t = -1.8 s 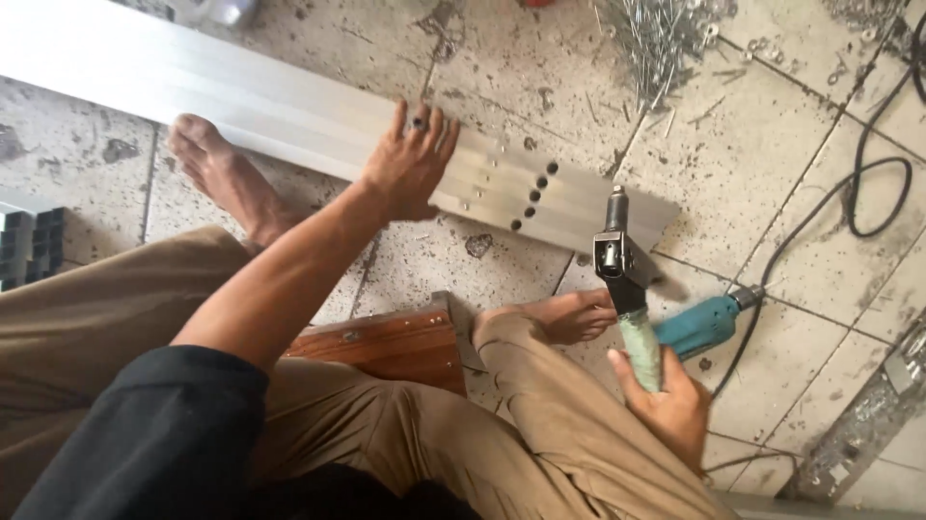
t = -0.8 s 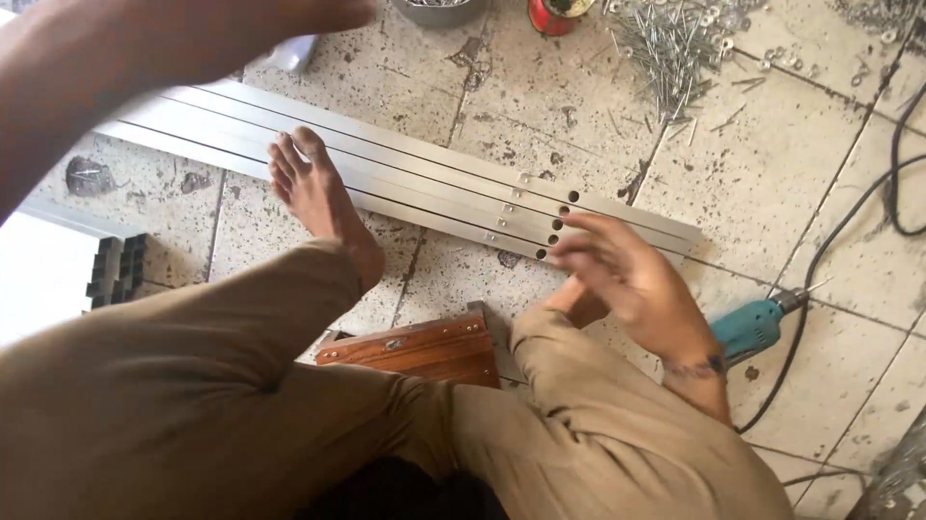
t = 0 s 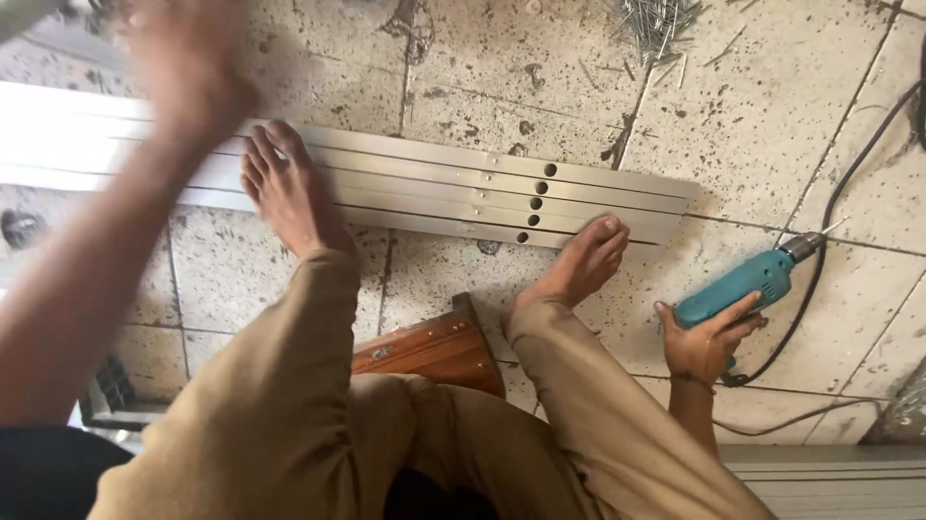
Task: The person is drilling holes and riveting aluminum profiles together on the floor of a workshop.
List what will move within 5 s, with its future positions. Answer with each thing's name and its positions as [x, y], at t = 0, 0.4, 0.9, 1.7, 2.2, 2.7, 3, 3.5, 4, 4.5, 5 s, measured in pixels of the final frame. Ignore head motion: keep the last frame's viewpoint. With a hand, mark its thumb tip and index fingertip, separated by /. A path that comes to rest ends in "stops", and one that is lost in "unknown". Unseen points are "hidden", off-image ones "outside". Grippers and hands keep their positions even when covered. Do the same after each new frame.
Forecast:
teal electric drill: [738, 289] [784, 311] [838, 375] outside [617, 218] [556, 213] [545, 208] [509, 205] [513, 205] stops
long aluminum profile: [354, 142] [344, 138] [304, 135] stops
long aluminum profile: [353, 160] [339, 158] [261, 137] stops
long aluminum profile: [352, 179] [336, 177] [245, 149] stops
long aluminum profile: [350, 198] [335, 193] [278, 185] stops
long aluminum profile: [349, 215] [332, 208] [275, 205] stops
right hand: [658, 299]/[759, 296] [750, 330]/[794, 316] [844, 409]/[877, 408] [588, 69]/outside [633, 288]/[646, 183] [573, 275]/[581, 184] [564, 270]/[566, 179] [531, 278]/[493, 186] [554, 259]/[496, 186] [548, 291]/[499, 188] [546, 269]/[502, 186]

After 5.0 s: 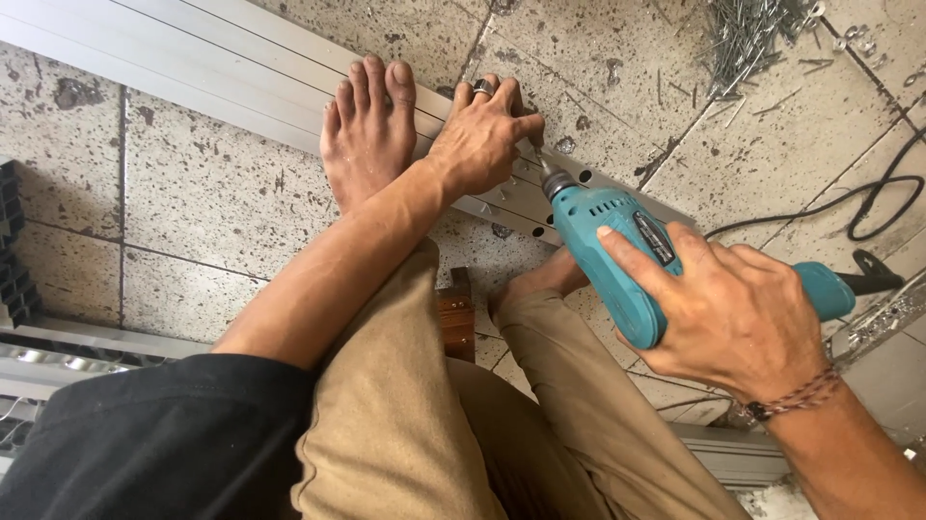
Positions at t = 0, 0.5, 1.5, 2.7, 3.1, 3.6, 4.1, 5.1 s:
teal electric drill: [619, 260] [624, 251] [604, 279] [587, 262] [595, 255] [579, 247] [656, 335] [578, 294]
long aluminum profile: [328, 78] [328, 78] [328, 78] [328, 78] [328, 78] [328, 78] [390, 112] [428, 83]
left hand: [516, 144]/[536, 140] [521, 137]/[534, 143] [515, 163]/[520, 162] [511, 167]/[515, 168] [507, 172]/[513, 168] [509, 164]/[515, 164] [512, 164]/[511, 148] [495, 185]/[512, 174]
right hand: [622, 317]/[608, 229] [630, 314]/[633, 231] [601, 330]/[622, 260] [593, 329]/[587, 230] [602, 318]/[597, 220] [588, 322]/[585, 227] [655, 378]/[678, 310] [579, 346]/[586, 278]

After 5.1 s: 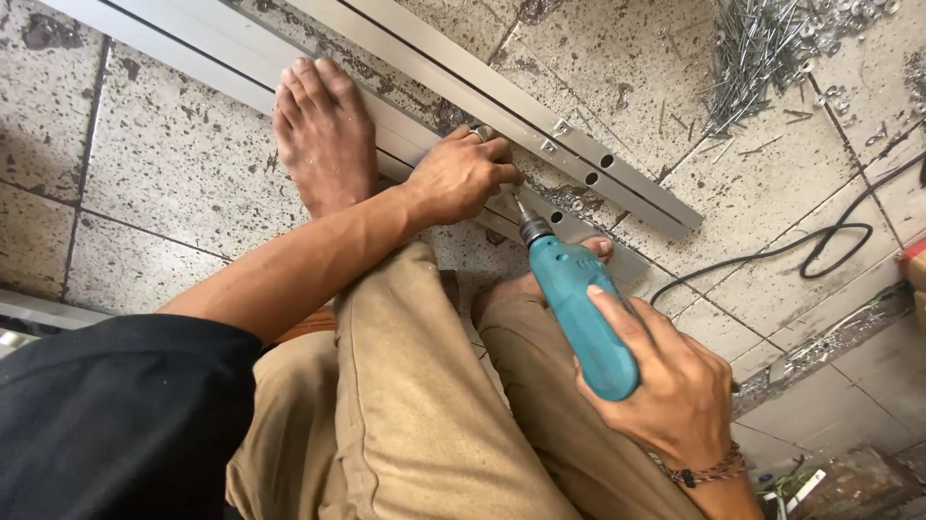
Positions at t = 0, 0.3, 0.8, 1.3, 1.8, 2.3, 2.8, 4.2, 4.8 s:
teal electric drill: [583, 311] [568, 311] [571, 299] [567, 302] [563, 303] [621, 345] [661, 391] [628, 395] [605, 374]
long aluminum profile: [394, 126] [394, 126] [394, 126] [394, 126] [394, 126] [394, 126] [434, 118] [407, 90] [407, 90]
left hand: [498, 193]/[517, 184] [497, 191]/[507, 189] [493, 194]/[506, 194] [492, 193]/[504, 192] [488, 192]/[504, 189] [500, 192]/[511, 179] [517, 170]/[508, 173] [482, 220]/[504, 208] [489, 221]/[509, 209]
right hand: [577, 362]/[595, 295] [578, 379]/[560, 289] [578, 378]/[558, 274] [586, 386]/[546, 276] [579, 396]/[552, 283] [598, 413]/[620, 324] [639, 453]/[676, 375] [606, 437]/[662, 384] [584, 419]/[631, 364]

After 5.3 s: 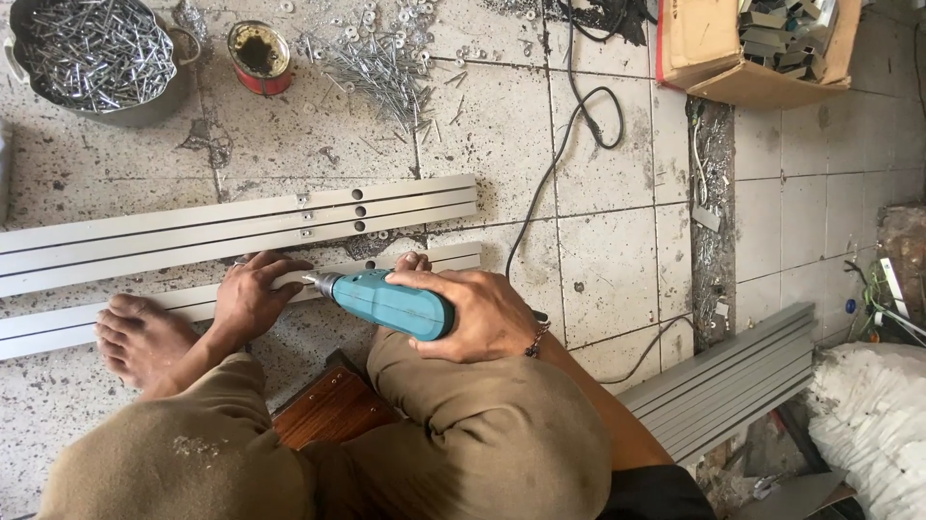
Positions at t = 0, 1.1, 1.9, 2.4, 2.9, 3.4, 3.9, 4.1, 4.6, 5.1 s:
teal electric drill: [391, 303] [361, 297] [330, 284] [328, 292] [335, 288] [341, 294] [334, 296] [333, 297] [334, 296] [391, 291]
long aluminum profile: [192, 296] [192, 296] [192, 296] [192, 296] [192, 296] [192, 296] [192, 296] [192, 296] [192, 296] [173, 285]
left hand: [301, 287]/[309, 268] [301, 289]/[304, 275] [303, 288]/[310, 271] [303, 290]/[305, 276] [301, 288]/[306, 275] [304, 292]/[304, 278] [305, 289]/[307, 276] [168, 323]/[132, 308] [299, 288]/[302, 276] [287, 267]/[276, 254]
right hand: [419, 346]/[396, 278] [388, 338]/[356, 278] [345, 333]/[311, 271] [350, 330]/[303, 281] [347, 331]/[322, 275] [362, 340]/[327, 278] [359, 342]/[323, 270] [356, 346]/[320, 273] [363, 342]/[319, 278] [425, 322]/[382, 264]

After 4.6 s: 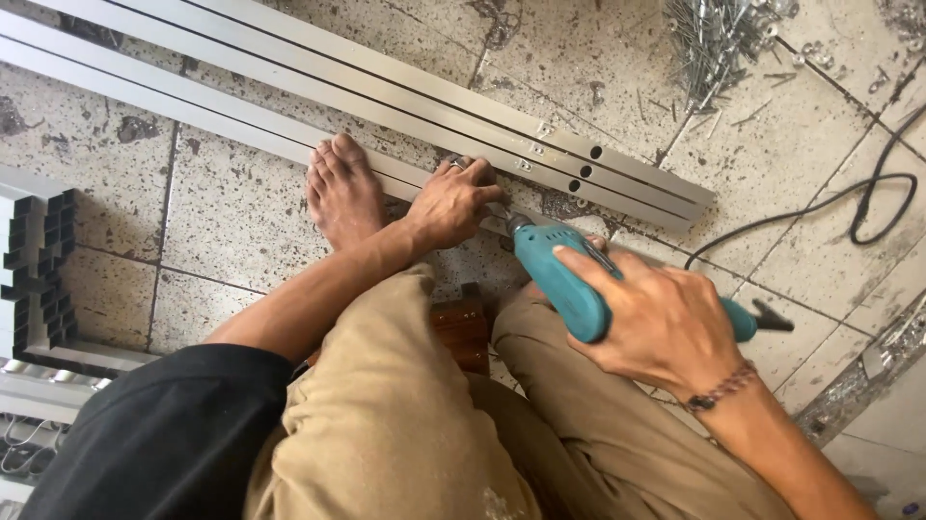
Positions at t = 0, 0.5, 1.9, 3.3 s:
teal electric drill: [564, 277] [647, 327] [549, 304] [547, 302]
long aluminum profile: [379, 165] [386, 143] [405, 141] [405, 141]
left hand: [490, 214]/[500, 204] [494, 188]/[494, 170] [487, 222]/[487, 216] [489, 224]/[493, 213]
right hand: [566, 340]/[561, 251] [657, 377]/[668, 302] [580, 357]/[525, 292] [576, 375]/[527, 279]

